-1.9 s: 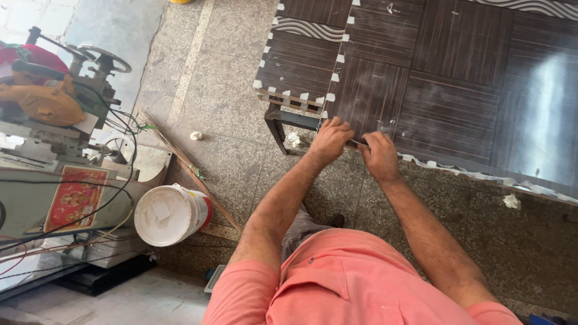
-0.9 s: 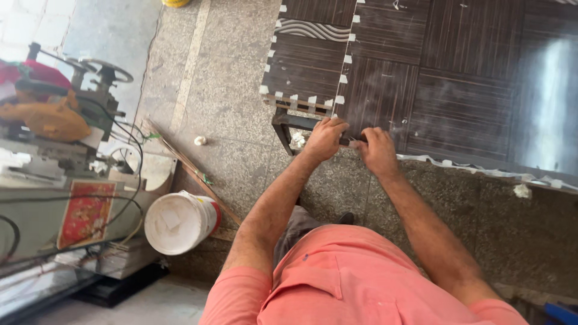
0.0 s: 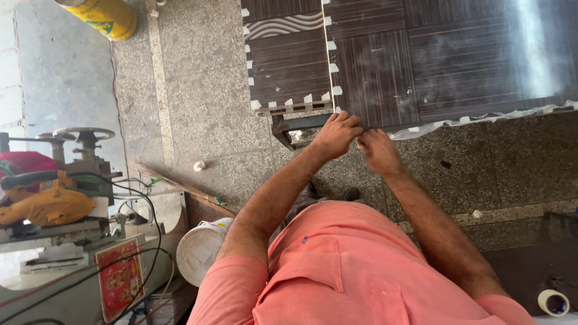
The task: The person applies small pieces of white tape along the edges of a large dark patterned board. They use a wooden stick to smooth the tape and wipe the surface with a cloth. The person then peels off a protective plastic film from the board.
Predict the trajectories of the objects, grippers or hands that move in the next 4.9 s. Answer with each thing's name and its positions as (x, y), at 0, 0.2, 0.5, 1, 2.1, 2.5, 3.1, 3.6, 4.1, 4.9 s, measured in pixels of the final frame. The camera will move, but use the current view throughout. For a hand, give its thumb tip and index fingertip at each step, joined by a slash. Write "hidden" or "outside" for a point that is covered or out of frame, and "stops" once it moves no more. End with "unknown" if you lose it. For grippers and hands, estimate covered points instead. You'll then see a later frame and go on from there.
white masking tape strip: (406, 134) (409, 136) (403, 138) (408, 147) (417, 142) (471, 142) (492, 148) (468, 172) (467, 169) (468, 165)
left hand: (348, 136)/(357, 133) (339, 140)/(341, 135) (338, 131)/(339, 144) (342, 139)/(343, 147) (388, 151)/(384, 154) (428, 146)/(434, 128) (437, 140)/(440, 139) (426, 167)/(432, 163) (428, 167)/(435, 163) (429, 163)/(435, 160)
right hand: (360, 144)/(361, 143) (362, 151)/(360, 149) (367, 159)/(363, 148) (391, 167)/(389, 160) (409, 137)/(406, 150) (461, 133)/(452, 146) (468, 140)/(465, 151) (465, 130)/(476, 115) (466, 126)/(475, 116) (474, 120)/(476, 119)

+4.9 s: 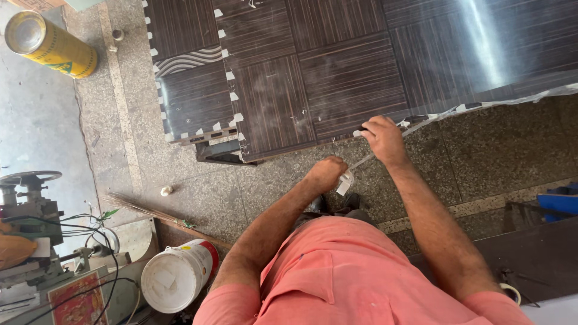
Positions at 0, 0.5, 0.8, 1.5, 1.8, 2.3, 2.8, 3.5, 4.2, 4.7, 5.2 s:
white masking tape strip: (346, 181) (347, 180) (351, 171) (355, 142) (356, 146) (390, 167) (401, 133) (401, 139) (440, 126) (425, 182) (374, 142)
left hand: (336, 177)/(342, 173) (339, 175)/(343, 171) (345, 170)/(346, 167) (356, 143)/(364, 143) (355, 147)/(360, 151) (379, 178)/(375, 167) (393, 131)/(396, 127) (389, 144)/(392, 141) (432, 125)/(435, 112) (413, 179)/(411, 177) (376, 142)/(365, 134)
right hand: (362, 133)/(364, 132) (362, 132)/(364, 132) (359, 132)/(359, 134) (366, 145)/(365, 143) (366, 149)/(365, 147) (415, 134)/(412, 125) (406, 123)/(407, 124) (411, 133)/(412, 136) (441, 116)/(440, 111) (429, 177)/(427, 176) (476, 109)/(480, 96)

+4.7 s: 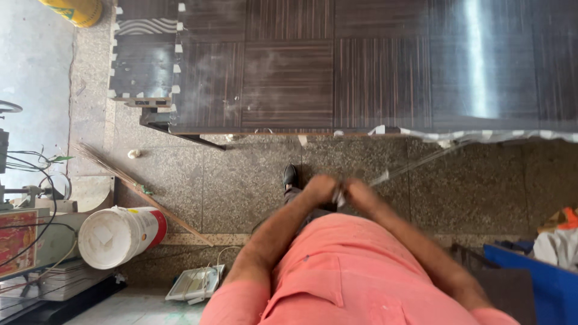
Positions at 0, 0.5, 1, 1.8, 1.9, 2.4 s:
white masking tape strip: (341, 194) (304, 144) (336, 187) (365, 130) stops
left hand: (334, 190)/(334, 187) (305, 144)/(297, 135) (314, 189)/(316, 187) (361, 126)/(361, 121) stops
right hand: (343, 189)/(342, 188) (384, 131)/(388, 119) (377, 133)/(385, 123) (383, 137)/(384, 130) (385, 135)/(384, 129) (377, 132)/(382, 127)

